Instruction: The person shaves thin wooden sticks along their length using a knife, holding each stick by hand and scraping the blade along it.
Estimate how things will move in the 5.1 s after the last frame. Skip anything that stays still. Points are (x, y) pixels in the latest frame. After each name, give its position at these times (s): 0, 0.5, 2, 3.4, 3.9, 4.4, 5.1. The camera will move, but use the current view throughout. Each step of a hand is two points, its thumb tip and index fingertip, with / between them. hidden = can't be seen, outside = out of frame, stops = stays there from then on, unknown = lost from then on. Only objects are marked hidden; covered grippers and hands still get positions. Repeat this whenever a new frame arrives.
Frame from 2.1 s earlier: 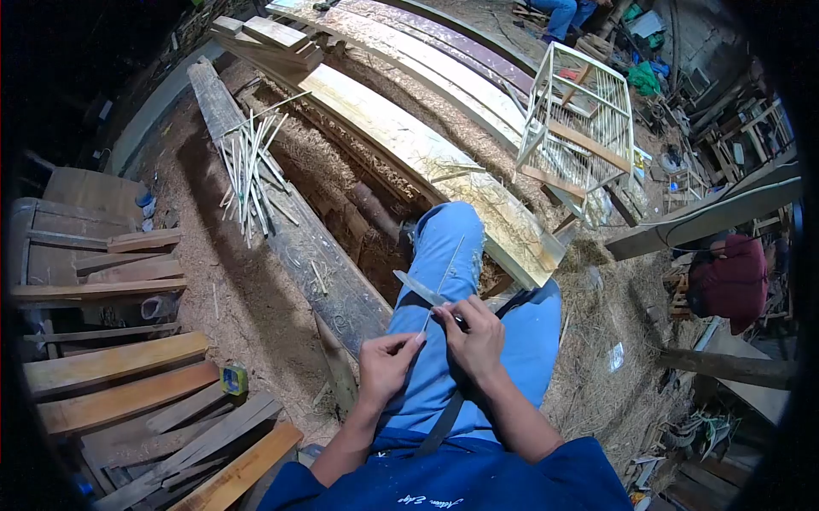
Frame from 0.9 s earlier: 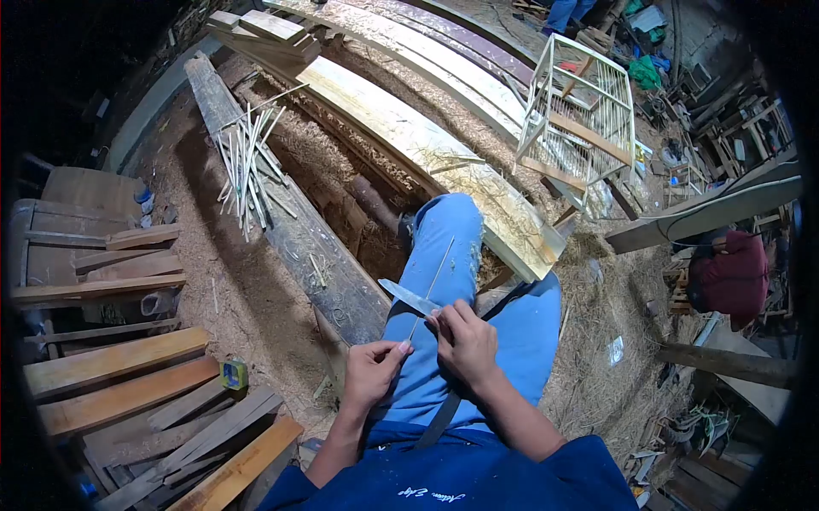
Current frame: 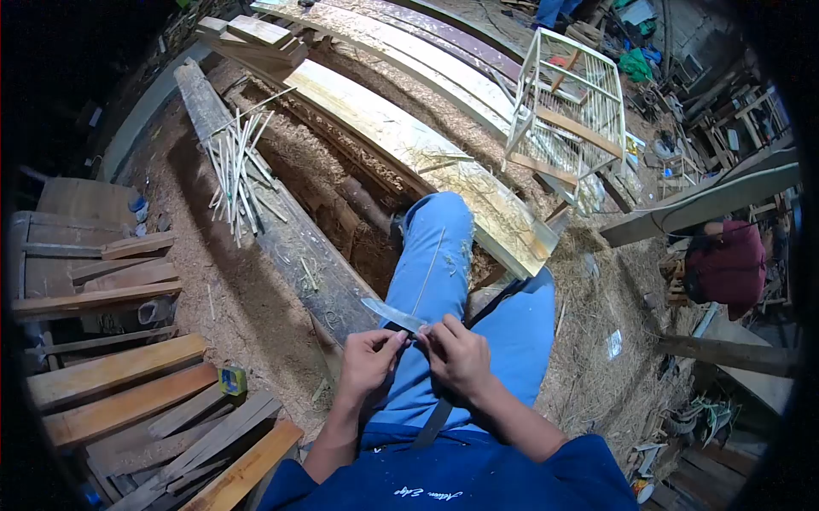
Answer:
steel knife: (412, 323) (443, 268) (417, 321) (416, 321) (421, 304) (434, 278) (471, 234)
thin wooden stick: (426, 277) (416, 305) (426, 270) (435, 261) (432, 258) (414, 307) (440, 292)
left hand: (403, 333)/(408, 343) (396, 358)/(403, 364) (397, 343)/(401, 349) (404, 327)/(401, 335) (406, 333)/(401, 347) (394, 379)/(385, 385) (395, 353)/(390, 354)
right hand: (422, 338)/(433, 337) (451, 281)/(461, 284) (422, 336)/(434, 335) (425, 337)/(433, 332) (430, 318)/(441, 316) (441, 290)/(454, 291) (468, 246)/(465, 262)

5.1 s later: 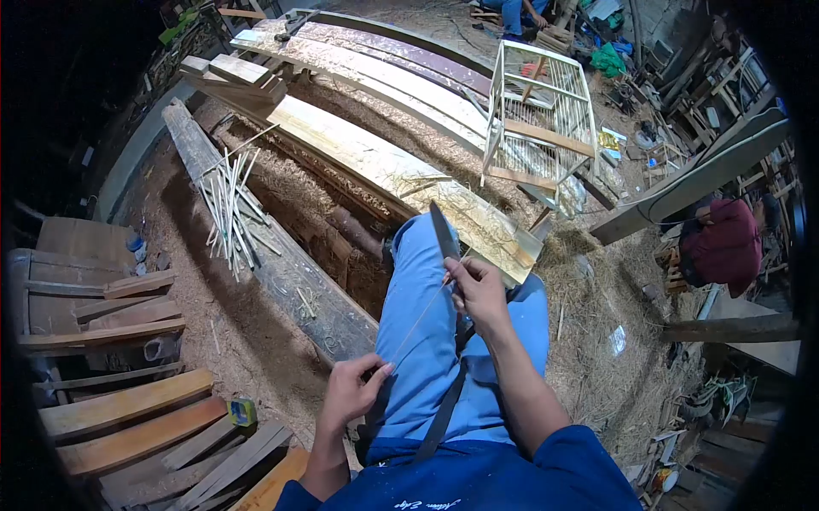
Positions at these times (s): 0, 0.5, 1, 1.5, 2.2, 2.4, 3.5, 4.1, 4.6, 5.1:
steel knife: (449, 250) (502, 250) (487, 248) (469, 260) (416, 320) (426, 297) (414, 306) (425, 295) (408, 325) (407, 328)
thin wooden stick: (426, 308) (469, 286) (461, 287) (422, 283) (417, 288) (413, 298) (413, 293) (412, 309) (416, 288) (413, 288)
left hand: (389, 369)/(385, 370) (416, 315)/(413, 316) (428, 315)/(426, 312) (406, 320)/(411, 322) (404, 330)/(410, 334) (401, 339)/(409, 343) (401, 330)/(411, 336) (395, 348)/(407, 355) (398, 330)/(408, 338) (394, 332)/(406, 340)
right hand: (448, 262)/(447, 278) (494, 263)/(491, 264) (477, 262)/(475, 256) (472, 272)/(460, 273) (427, 330)/(431, 323) (435, 310)/(440, 305) (425, 316)/(430, 312) (432, 307)/(438, 304) (420, 338)/(424, 331) (415, 340)/(422, 334)

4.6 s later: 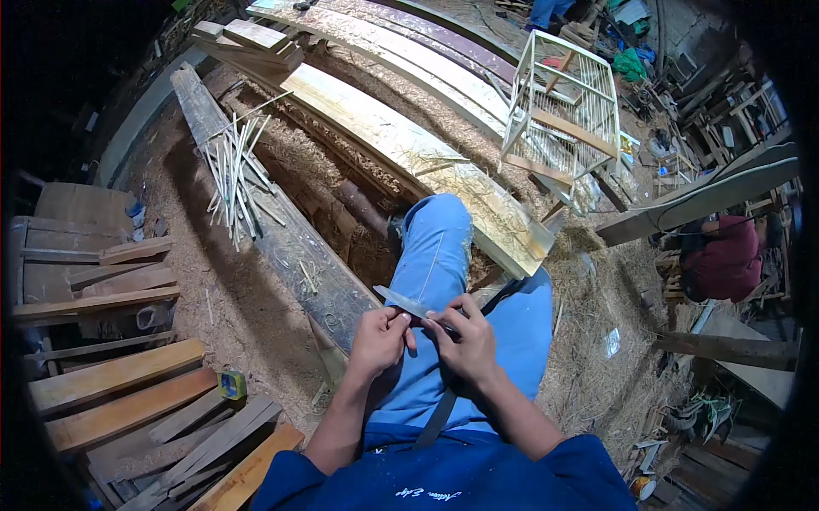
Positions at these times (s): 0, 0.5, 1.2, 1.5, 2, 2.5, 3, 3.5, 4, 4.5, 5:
steel knife: (418, 309) (418, 313) (452, 249) (453, 264) (491, 243) (467, 302) (467, 326) (482, 353) (488, 314) (515, 111) (655, 132)
thin wooden stick: (429, 271) (426, 271) (418, 312) (434, 306) (448, 299) (437, 279) (493, 276) (534, 267) (555, 204) (495, 106) (494, 102)
left hand: (406, 313)/(416, 323) (403, 316)/(414, 324) (393, 349)/(403, 357) (404, 344)/(411, 350) (414, 335)/(416, 345) (405, 325)/(415, 315) (424, 326)/(430, 325) (425, 316)/(429, 310) (421, 257)/(431, 250) (342, 144)/(350, 141) (347, 112)/(353, 124)
right hand: (430, 323)/(435, 317) (425, 325)/(432, 320) (455, 261)/(461, 260) (450, 277)/(448, 285) (480, 259)/(472, 256) (470, 317)/(461, 308) (462, 339)/(442, 305) (481, 372)/(444, 332) (503, 338)/(431, 238) (536, 114)/(460, 75) (655, 116)/(632, 103)

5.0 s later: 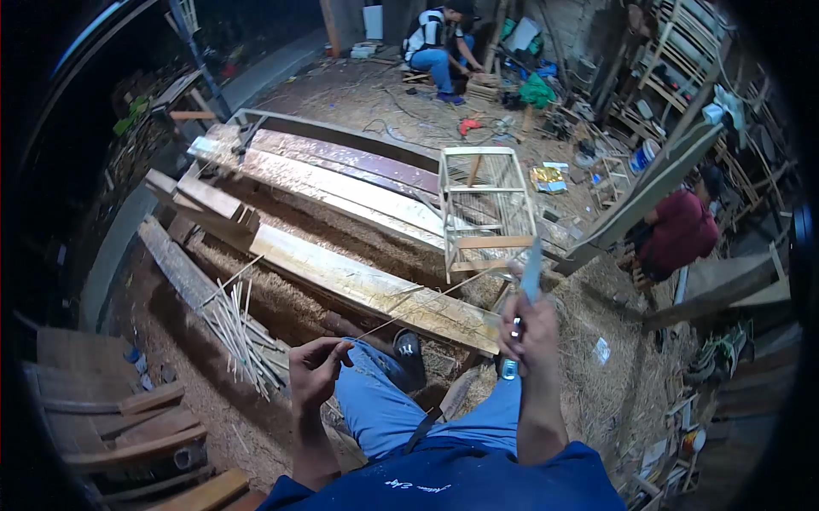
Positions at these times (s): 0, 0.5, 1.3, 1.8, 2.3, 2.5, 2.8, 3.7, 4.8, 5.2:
steel knife: (527, 294) (531, 310) (505, 359) (454, 399) (488, 362) (474, 384) (496, 359) (447, 387) (458, 386) (454, 395)
thin wooden stick: (425, 303) (447, 335) (466, 338) (466, 345) (437, 375) (445, 367) (455, 357) (451, 349) (457, 351) (461, 349)
left hand: (345, 343)/(350, 345) (389, 364)/(390, 358) (452, 382)/(455, 377) (424, 394)/(425, 383) (400, 417)/(400, 407) (403, 409)/(401, 399) (420, 401)/(422, 391) (415, 394)/(416, 388) (409, 396)/(414, 387) (424, 395)/(427, 387)
right hand: (523, 290)/(513, 269) (501, 303)/(498, 314) (504, 365)/(484, 357) (460, 410)/(436, 377) (483, 373)/(474, 332) (472, 399)/(463, 339) (494, 368)/(485, 324) (442, 396)/(427, 371) (448, 400)/(432, 371) (449, 401)/(432, 376)

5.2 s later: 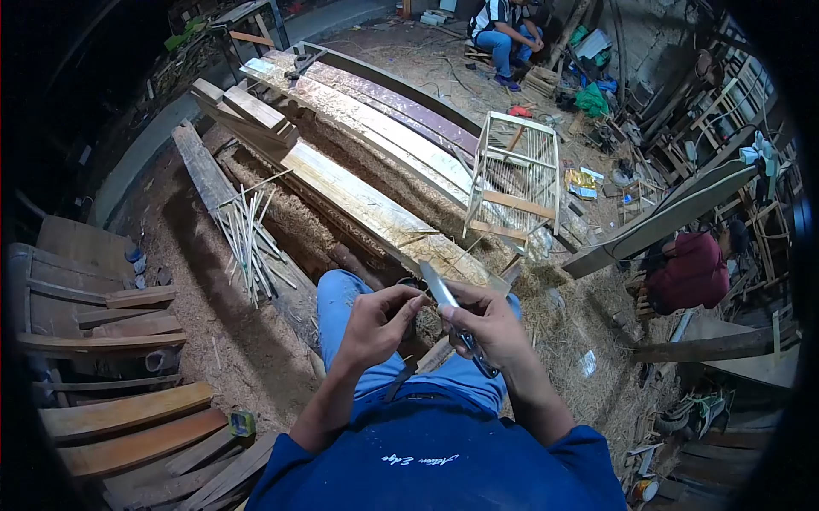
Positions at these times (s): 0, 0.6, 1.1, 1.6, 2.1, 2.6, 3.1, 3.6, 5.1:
steel knife: (449, 307) (439, 318) (472, 310) (448, 311) (453, 305) (477, 301) (461, 307) (511, 282) (527, 301)
thin wooden stick: (467, 266) (469, 269) (474, 283) (471, 275) (474, 272) (480, 274) (485, 266) (467, 282) (433, 282)
left hand: (418, 303)/(424, 298) (416, 315)/(432, 311) (420, 320)/(427, 325) (413, 315)/(424, 320) (420, 315)/(426, 318) (416, 318)/(422, 323) (417, 317)/(425, 321) (405, 320)/(410, 332) (346, 261)/(347, 249)
right hand: (444, 308)/(432, 284) (443, 319)/(423, 294) (462, 309)/(444, 302) (449, 316)/(427, 313) (456, 309)/(434, 297) (465, 312)/(445, 293) (457, 315)/(436, 299) (514, 278)/(498, 254) (516, 287)/(514, 288)

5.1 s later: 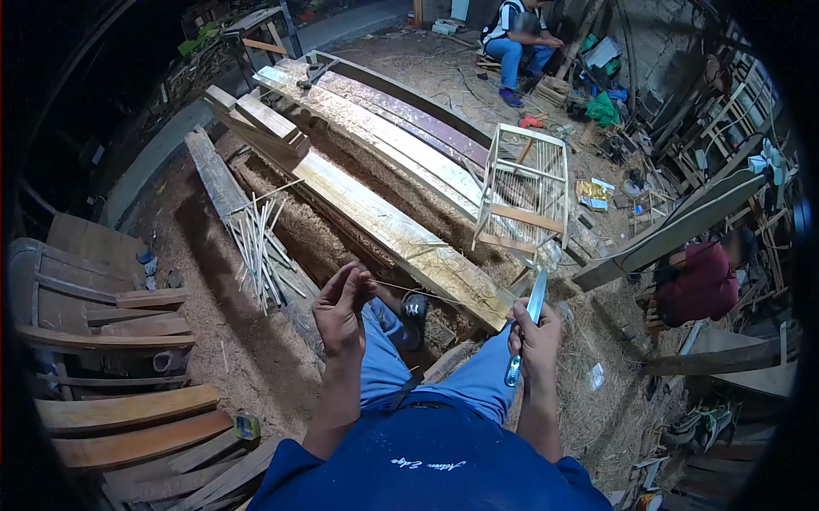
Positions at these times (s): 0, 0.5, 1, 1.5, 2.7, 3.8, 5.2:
steel knife: (531, 317) (543, 305) (539, 293) (533, 291) (510, 304) (493, 305) (438, 340)
thin wooden stick: (438, 296) (445, 266) (437, 269) (428, 275) (390, 264) (451, 276) (442, 287)
left hand: (353, 274)/(353, 263) (344, 263)/(339, 247) (332, 264)/(327, 249) (331, 266)/(327, 253) (395, 267)/(386, 245) (435, 302)/(440, 291) (416, 332)/(421, 330)
right hand: (520, 303)/(519, 303) (526, 298)/(524, 299) (523, 283)/(518, 280) (515, 278)/(513, 290) (495, 292)/(492, 308) (481, 289)/(472, 280) (441, 351)/(445, 332)

